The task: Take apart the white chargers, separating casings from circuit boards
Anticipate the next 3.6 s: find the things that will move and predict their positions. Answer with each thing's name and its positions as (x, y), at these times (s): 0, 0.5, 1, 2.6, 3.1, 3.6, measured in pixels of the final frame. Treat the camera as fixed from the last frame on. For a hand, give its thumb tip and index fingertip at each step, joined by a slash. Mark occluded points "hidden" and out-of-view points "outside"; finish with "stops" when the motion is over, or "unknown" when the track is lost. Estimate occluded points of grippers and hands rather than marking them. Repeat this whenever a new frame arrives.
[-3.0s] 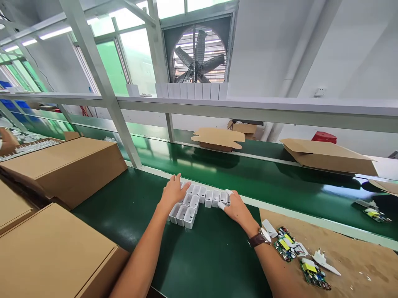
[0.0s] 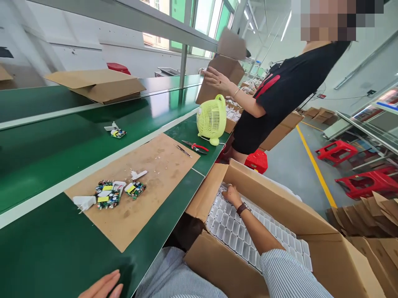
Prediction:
row of white charger casings: (224, 190) (226, 187) (109, 253) hidden outside outside
row of white charger casings: hidden hidden hidden (255, 206) (212, 220) (120, 249)
right hand: (220, 189)/(223, 187) (228, 188)/(227, 184) (81, 266)/(65, 255) (247, 196)/(251, 198) unknown

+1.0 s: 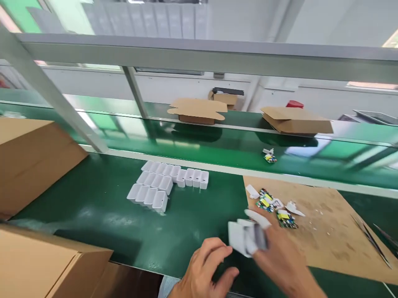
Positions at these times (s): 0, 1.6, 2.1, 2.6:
row of white charger casings: (247, 237) hidden (184, 189) (184, 189)
row of white charger casings: hidden outside outside (275, 255)
right hand: (254, 234)/(247, 215) outside unknown

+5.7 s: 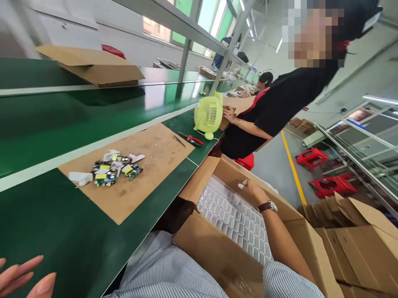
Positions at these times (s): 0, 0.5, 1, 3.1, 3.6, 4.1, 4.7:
row of white charger casings: hidden (248, 210) (192, 176) hidden hidden outside outside
row of white charger casings: hidden hidden hidden hidden hidden (189, 191) outside
right hand: (238, 184)/(240, 186) (245, 207)/(249, 207) (197, 176)/(196, 156) (267, 205)/(270, 205) unknown

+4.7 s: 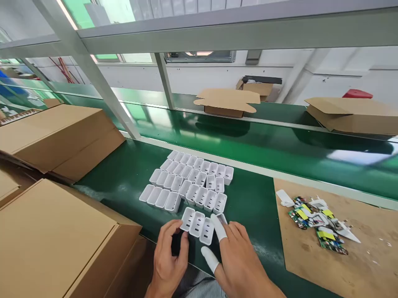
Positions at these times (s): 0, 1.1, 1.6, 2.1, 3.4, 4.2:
row of white charger casings: (203, 226) (189, 212) (189, 212) (183, 206) hidden hidden
left hand: (182, 232)/(183, 222) (173, 209)/(155, 193) (205, 221)/(174, 192) (198, 214)/(171, 187) (198, 208)/(203, 198) (185, 209)/(194, 198)
right hand: (215, 250)/(212, 247) (216, 225)/(229, 194) (221, 192)/(233, 177) (228, 170)/(230, 163) unknown

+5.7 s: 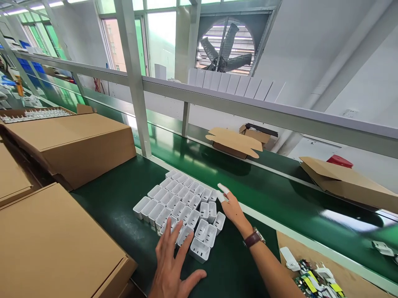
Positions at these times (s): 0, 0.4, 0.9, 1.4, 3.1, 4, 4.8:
left hand: (198, 260)/(191, 232) (191, 259)/(193, 245) (211, 286)/(209, 262) unknown
right hand: (216, 191)/(215, 184) (223, 190)/(215, 188) (224, 193)/(213, 192) (188, 172)/(187, 172) (199, 179)/(191, 175) (217, 224)/(208, 215) (227, 214)/(218, 203)

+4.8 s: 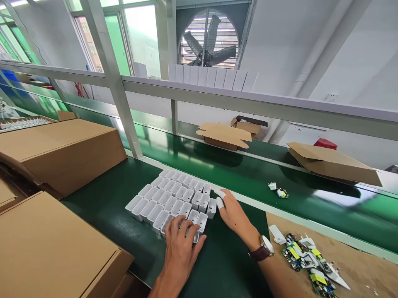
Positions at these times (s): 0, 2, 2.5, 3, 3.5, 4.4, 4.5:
circuit board with white plug cap: (279, 190) (245, 177) (235, 198) (246, 238) (259, 241) stops
single white charger casing: hidden (209, 204) (209, 204) (209, 204) (209, 204) (211, 203) (218, 208)
left hand: (197, 230)/(198, 227) (194, 232)/(191, 223) (196, 229)/(198, 220) (196, 221)/(200, 223) (212, 206)/(212, 190) (214, 206)/(212, 209) (218, 208)/(218, 212)
right hand: (218, 202)/(210, 193) (244, 184)/(245, 179) (238, 202)/(232, 191) (244, 247)/(235, 225) (245, 247)/(237, 228) (243, 245)/(237, 229) (243, 244)/(237, 229)

